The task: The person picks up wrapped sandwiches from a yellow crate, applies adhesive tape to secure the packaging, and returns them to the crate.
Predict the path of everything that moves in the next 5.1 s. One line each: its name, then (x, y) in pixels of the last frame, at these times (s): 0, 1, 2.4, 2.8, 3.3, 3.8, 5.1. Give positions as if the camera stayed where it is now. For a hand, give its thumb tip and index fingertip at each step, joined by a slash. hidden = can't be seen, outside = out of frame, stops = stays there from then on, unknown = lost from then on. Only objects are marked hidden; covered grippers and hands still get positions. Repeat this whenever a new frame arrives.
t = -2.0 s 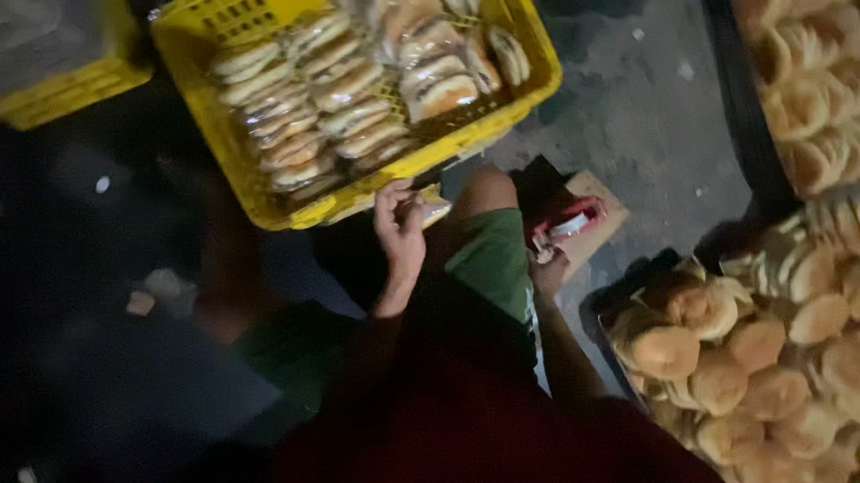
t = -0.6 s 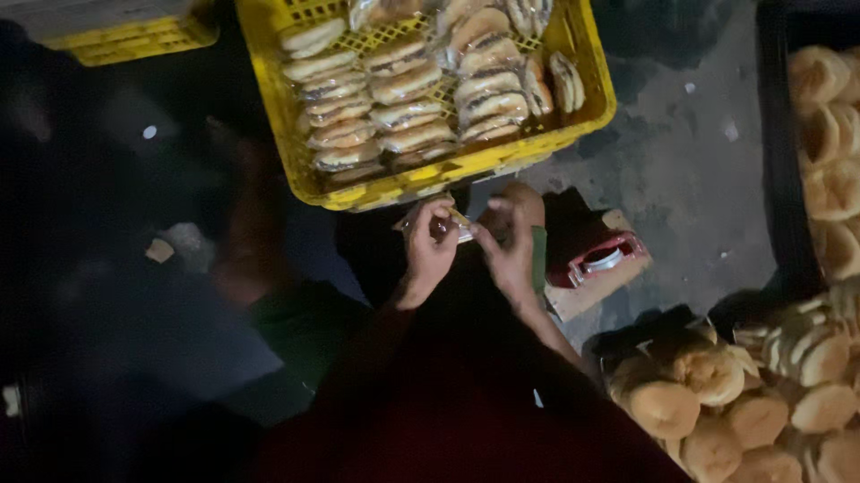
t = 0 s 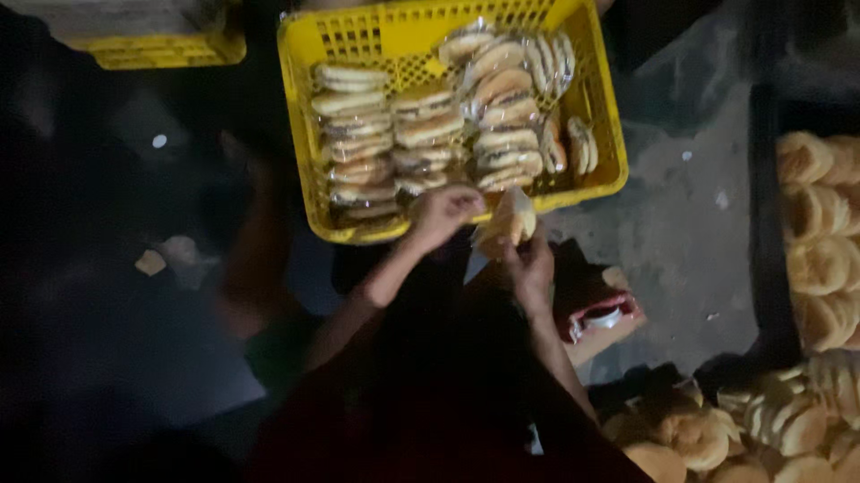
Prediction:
plastic-wrapped sandwich bun: (508, 223) hidden (417, 138) stops
plastic-wrapped sandwich bun: (429, 130) (426, 161) (470, 318) (490, 308) (502, 325) (500, 320) (443, 208)
left hand: (476, 209)/(479, 199) (434, 211)/(421, 166) (474, 281)/(473, 272) (490, 289)/(484, 285) (494, 303)/(494, 282) (492, 302)/(494, 284) (415, 246)/(425, 229)
right hand: (492, 242)/(518, 219) (457, 160)/(455, 173) (487, 281)/(501, 278) (498, 294)/(502, 288) (597, 341)/(585, 340) (560, 353)/(551, 342) (449, 228)/(466, 191)

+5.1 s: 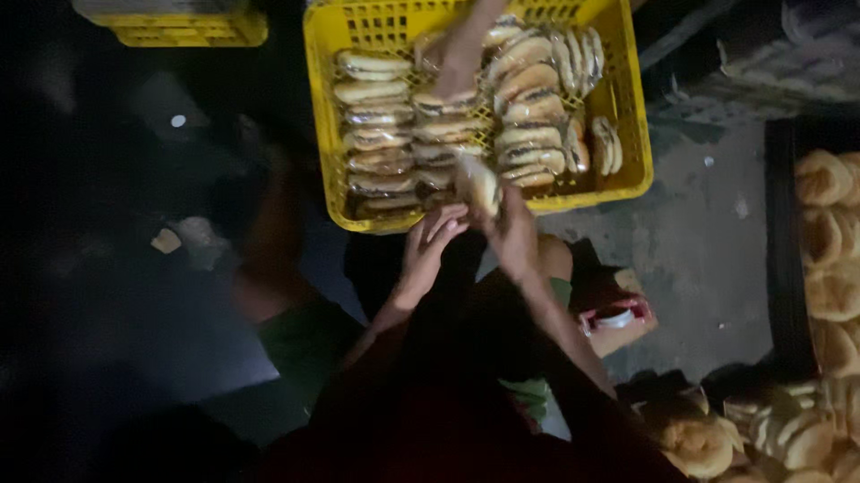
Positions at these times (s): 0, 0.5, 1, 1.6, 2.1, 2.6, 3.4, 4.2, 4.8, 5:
plastic-wrapped sandwich bun: (478, 186) (438, 112) (429, 106) (463, 105) stops
left hand: (447, 225)/(456, 210) (319, 210)/(320, 203) (331, 205)/(332, 200) (348, 198)/(340, 187) (359, 196)/(361, 181) (338, 188)/(328, 190) (438, 311)/(455, 292) (404, 266)/(379, 284) (410, 266)/(401, 264) (392, 275)/(372, 262)
right hand: (481, 208)/(501, 172) (442, 122)/(439, 95) (432, 111)/(433, 82) (418, 126)/(425, 100) (416, 272)/(413, 266) (426, 274)/(421, 275) (410, 365)/(395, 313) (477, 290)/(498, 298) (443, 285)/(467, 291) (441, 293)/(444, 273)

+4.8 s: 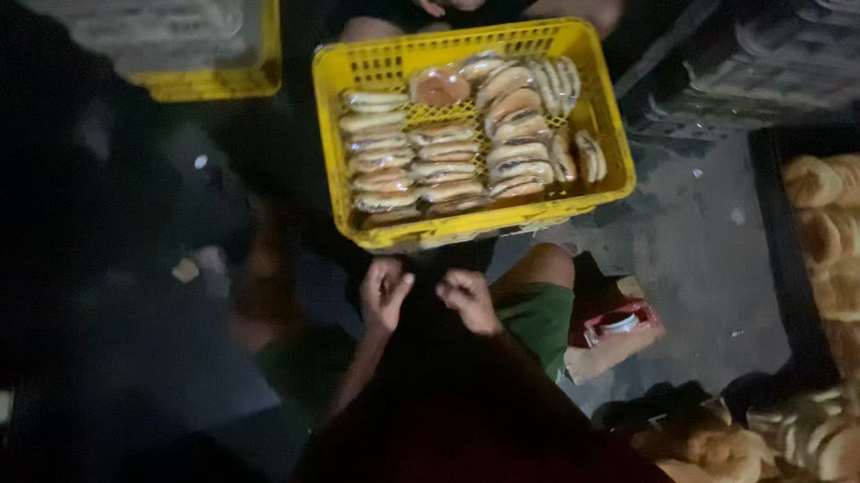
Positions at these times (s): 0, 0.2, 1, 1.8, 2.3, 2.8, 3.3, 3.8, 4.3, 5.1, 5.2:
wrapped sandwich with yellow sticker: hidden hidden hidden (383, 224) (385, 212) (383, 236) (385, 247) (445, 282) (424, 306) (420, 294) (422, 296)
left hand: (406, 278)/(397, 276) (388, 285)/(369, 275) (401, 286)/(398, 281) (367, 213)/(366, 211) (370, 218)/(371, 213) (343, 227)/(344, 226) (375, 238)/(370, 220) (353, 275)/(388, 241) (397, 282)/(407, 260) (420, 287)/(415, 264) (421, 287)/(417, 269)
right hand: (438, 292)/(461, 295) (436, 299)/(437, 279) (453, 280)/(454, 295) (449, 262)/(437, 258) (430, 228)/(417, 227) (416, 223)/(395, 229) (413, 207)/(407, 206) (440, 239)/(432, 250) (442, 249)/(436, 262) (464, 253)/(454, 239) (448, 251)/(446, 257)

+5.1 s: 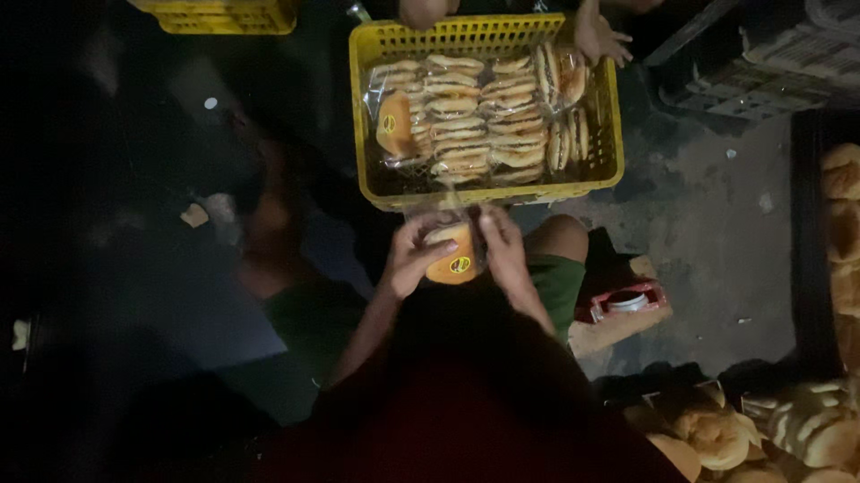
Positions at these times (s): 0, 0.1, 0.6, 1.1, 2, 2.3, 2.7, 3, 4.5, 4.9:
wrapped sandwich with yellow sticker: (450, 254) (449, 256) (444, 269) (453, 262) (479, 237) (508, 256) (499, 257) (481, 244) hidden hidden
wrapped sandwich with yellow sticker: (394, 125) (394, 125) (394, 125) (394, 125) (394, 125) (394, 125) (394, 125) (394, 125) (394, 125) (250, 48)
left hand: (453, 246)/(449, 223) (451, 247)/(449, 228) (413, 245)/(442, 244) (429, 213)/(442, 209) (477, 223)/(471, 222) (512, 237)/(507, 229) (493, 242)/(493, 221) (475, 230)/(473, 211) (391, 183)/(393, 172) (363, 156)/(369, 151)
right hand: (499, 218)/(490, 203) (481, 215)/(477, 221) (463, 239)/(452, 239) (473, 235)/(473, 230) (492, 225)/(492, 219) (530, 237)/(532, 240) (612, 299)/(608, 296) (597, 301)/(591, 299) (395, 150)/(409, 158) (401, 151)/(409, 144)

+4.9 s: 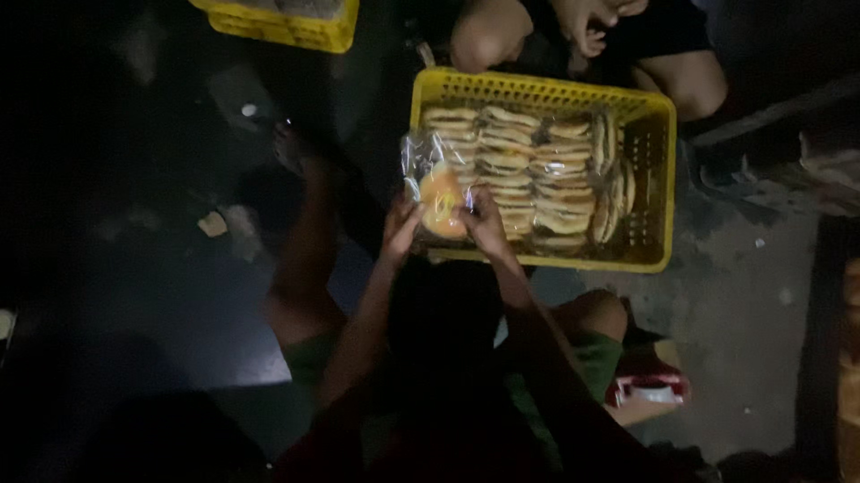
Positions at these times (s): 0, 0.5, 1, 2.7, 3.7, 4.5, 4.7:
wrapped sandwich with yellow sticker: (442, 203) (484, 291) (480, 327) (565, 333) (537, 332) (496, 245) (457, 218)
wrapped sandwich with yellow sticker: hidden (444, 195) (444, 195) (444, 195) (444, 195) (444, 195) (433, 180)
left hand: (425, 205)/(430, 199) (483, 315)/(481, 257) (489, 324)/(496, 311) (562, 324)/(565, 304) (540, 318)/(541, 305) (426, 225)/(425, 202) (434, 185)/(436, 160)
right hand: (464, 204)/(473, 198) (514, 259)/(507, 264) (486, 310)/(477, 310) (653, 372)/(647, 366) (558, 327)/(560, 317) (498, 262)/(512, 239) (459, 230)/(469, 204)

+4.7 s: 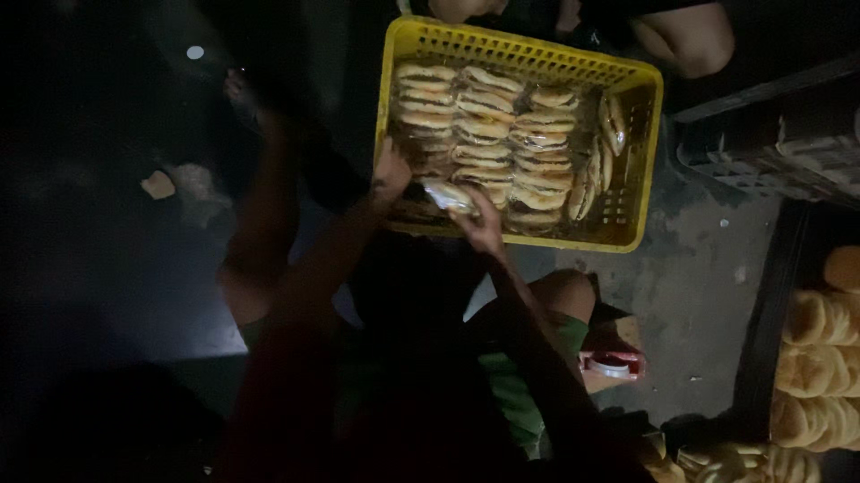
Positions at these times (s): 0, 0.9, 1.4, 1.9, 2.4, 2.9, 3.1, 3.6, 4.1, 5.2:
wrapped sandwich with yellow sticker: (450, 197) (433, 188) (425, 184) stops
wrapped sandwich with yellow sticker: (425, 150) (435, 212) (467, 275) (456, 294) (476, 305) (497, 295) (514, 300) (521, 309) (511, 304) (495, 225)
left hand: (427, 160)/(431, 132) (409, 254)/(400, 197) (480, 301)/(489, 257) (489, 313)/(489, 274) (523, 312)/(518, 300) (538, 302)/(521, 304) (548, 310)/(544, 305) (559, 323)/(561, 308) (547, 315)/(548, 302) (450, 182)/(455, 179)
right hand: (451, 211)/(464, 183) (468, 205)/(447, 203) (518, 263)/(506, 267) (510, 305)/(507, 284) (527, 309)/(539, 301) (544, 309)/(545, 305) (567, 318)/(570, 323) (605, 360)/(597, 348) (590, 355)/(591, 351) (496, 248)/(516, 222)

